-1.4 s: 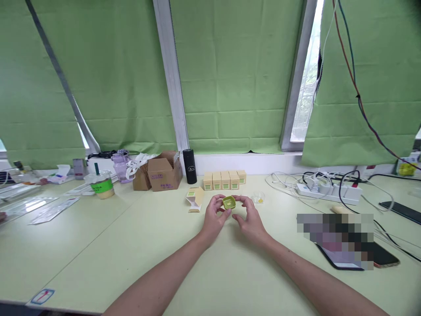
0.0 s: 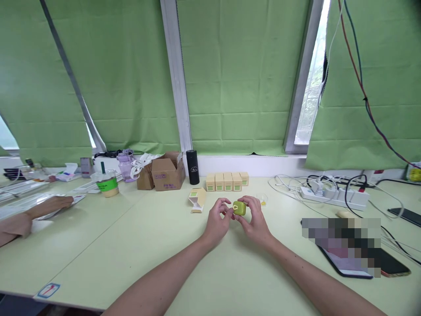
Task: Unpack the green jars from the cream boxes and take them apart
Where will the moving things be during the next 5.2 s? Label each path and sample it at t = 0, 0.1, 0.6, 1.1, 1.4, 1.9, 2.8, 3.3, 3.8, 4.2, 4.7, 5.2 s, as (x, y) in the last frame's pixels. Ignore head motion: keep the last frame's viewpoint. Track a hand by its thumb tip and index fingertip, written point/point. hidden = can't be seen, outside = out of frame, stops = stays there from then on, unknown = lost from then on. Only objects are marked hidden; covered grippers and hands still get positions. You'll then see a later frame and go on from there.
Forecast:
left hand: (233, 208)/(231, 204) (233, 209)/(232, 204) (232, 211)/(235, 205) (232, 209)/(234, 209) (231, 210)/(233, 212) (233, 211)/(234, 213) (234, 213)/(233, 202) (235, 217)/(236, 202) (235, 216)/(236, 204) (236, 217)/(239, 205) stops
right hand: (237, 214)/(239, 202) (237, 214)/(238, 203) (238, 215)/(236, 203) (237, 216)/(235, 204) (237, 217)/(234, 205) (237, 217)/(234, 205) (238, 213)/(236, 196) (242, 217)/(236, 198) (243, 214)/(236, 203) (244, 211)/(237, 211) (245, 211)/(238, 213) (246, 211)/(239, 214)

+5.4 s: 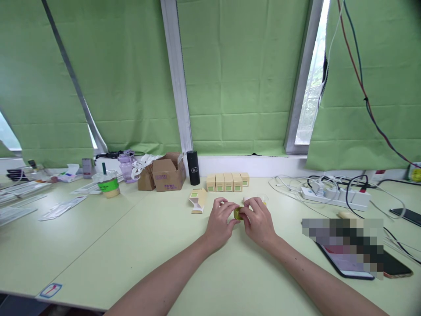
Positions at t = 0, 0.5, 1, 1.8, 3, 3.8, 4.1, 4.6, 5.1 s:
green jar: (237, 213) (237, 212) (237, 211) (226, 202) (220, 196) (221, 192) (220, 199) stops
left hand: (238, 219)/(241, 207) (236, 217)/(240, 206) (236, 217)/(239, 205) (225, 208)/(224, 196) (217, 195)/(219, 200) (221, 196)/(220, 196) (219, 202)/(220, 204) (216, 204)/(220, 195) (230, 227)/(234, 224)
right hand: (246, 212)/(240, 215) (245, 212)/(239, 215) (245, 211)/(239, 215) (243, 211)/(238, 214) (237, 219)/(234, 220) (237, 221)/(234, 223) (237, 221)/(234, 224) (237, 221)/(234, 223) (247, 189)/(244, 186)

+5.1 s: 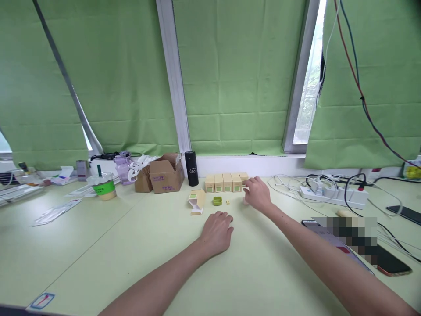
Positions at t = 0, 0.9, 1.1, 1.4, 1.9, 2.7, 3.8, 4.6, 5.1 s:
cream box with green label: (243, 177) (243, 181) (245, 183) (245, 175) (237, 219) (239, 216) (236, 214) stops
left hand: (231, 229)/(234, 226) (230, 228)/(231, 226) (230, 228)/(230, 226) (231, 228)/(231, 227) (225, 220)/(229, 211) (224, 217)/(229, 207) (236, 224)/(228, 205) (237, 219)/(234, 207) (233, 218)/(237, 213)
right hand: (247, 189)/(244, 186) (248, 184)/(244, 177) (250, 183)/(247, 176) (249, 177)/(250, 167) (240, 222)/(242, 208) (247, 220)/(246, 208) (249, 215)/(246, 205) (246, 216)/(247, 202) (244, 220)/(246, 205)

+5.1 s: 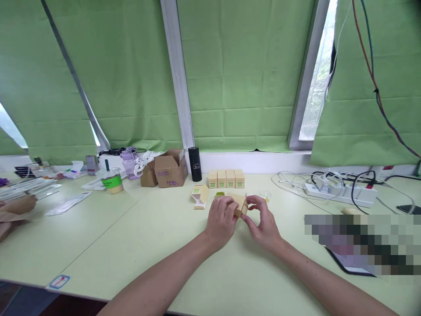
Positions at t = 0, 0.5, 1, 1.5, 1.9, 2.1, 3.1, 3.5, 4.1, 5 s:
green jar: hidden hidden hidden (237, 207) (237, 207) (237, 208) (237, 209) (238, 210) (242, 211) (249, 216)
left hand: (235, 212)/(239, 207) (237, 216)/(237, 206) (237, 219)/(236, 204) (235, 217)/(238, 205) (235, 217)/(239, 199) (235, 217)/(239, 197) (235, 219)/(235, 198) (232, 220)/(235, 199) (239, 222)/(241, 203) (232, 218)/(240, 201)
right hand: (245, 214)/(248, 200) (245, 212)/(249, 199) (251, 204)/(251, 199) (258, 200)/(256, 193) (259, 208)/(246, 201) (258, 208)/(246, 199) (251, 214)/(249, 215) (249, 218)/(242, 210) (245, 212)/(243, 214) (249, 205)/(252, 210)

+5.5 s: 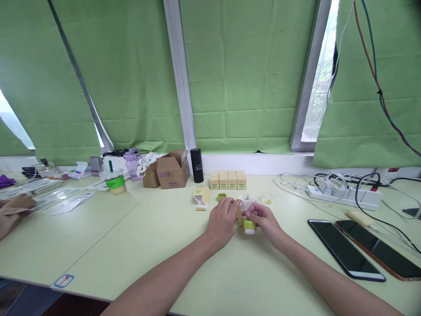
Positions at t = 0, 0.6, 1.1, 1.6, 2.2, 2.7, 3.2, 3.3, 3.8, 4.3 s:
cream box with green label: (239, 211) (226, 196) (226, 196) (224, 198) (228, 196) (231, 199) (238, 192) (238, 193) stops
green jar: (249, 226) (255, 222) (252, 214) (246, 212) (247, 218) stops
left hand: (233, 217)/(242, 202) (226, 205)/(221, 187) (228, 199)/(217, 186) (223, 196)/(218, 192) (223, 198)/(223, 193) (227, 200)/(227, 194) (234, 203)/(230, 193) (237, 205)/(232, 194) stops
right hand: (244, 213)/(250, 217) (257, 222)/(254, 224) (252, 208)/(251, 212) (246, 206)/(245, 209) (248, 210)/(245, 207) (239, 206)/(238, 199) (242, 193)/(240, 194) (243, 194)/(240, 195) (242, 200)/(240, 195) (241, 203)/(241, 197)

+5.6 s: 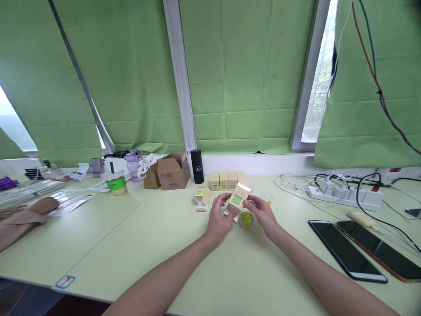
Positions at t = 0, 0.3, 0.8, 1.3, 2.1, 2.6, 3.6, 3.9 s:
cream box with green label: (239, 197) (240, 197) (239, 199) (238, 198) (238, 198) (246, 202) (210, 186) (209, 193)
left hand: (238, 207)/(232, 196) (230, 204)/(233, 195) (235, 209)/(232, 197) (234, 204)/(230, 196) (231, 201)/(231, 198) (234, 209)/(239, 208) (205, 189)/(204, 189) (205, 192)/(205, 194)

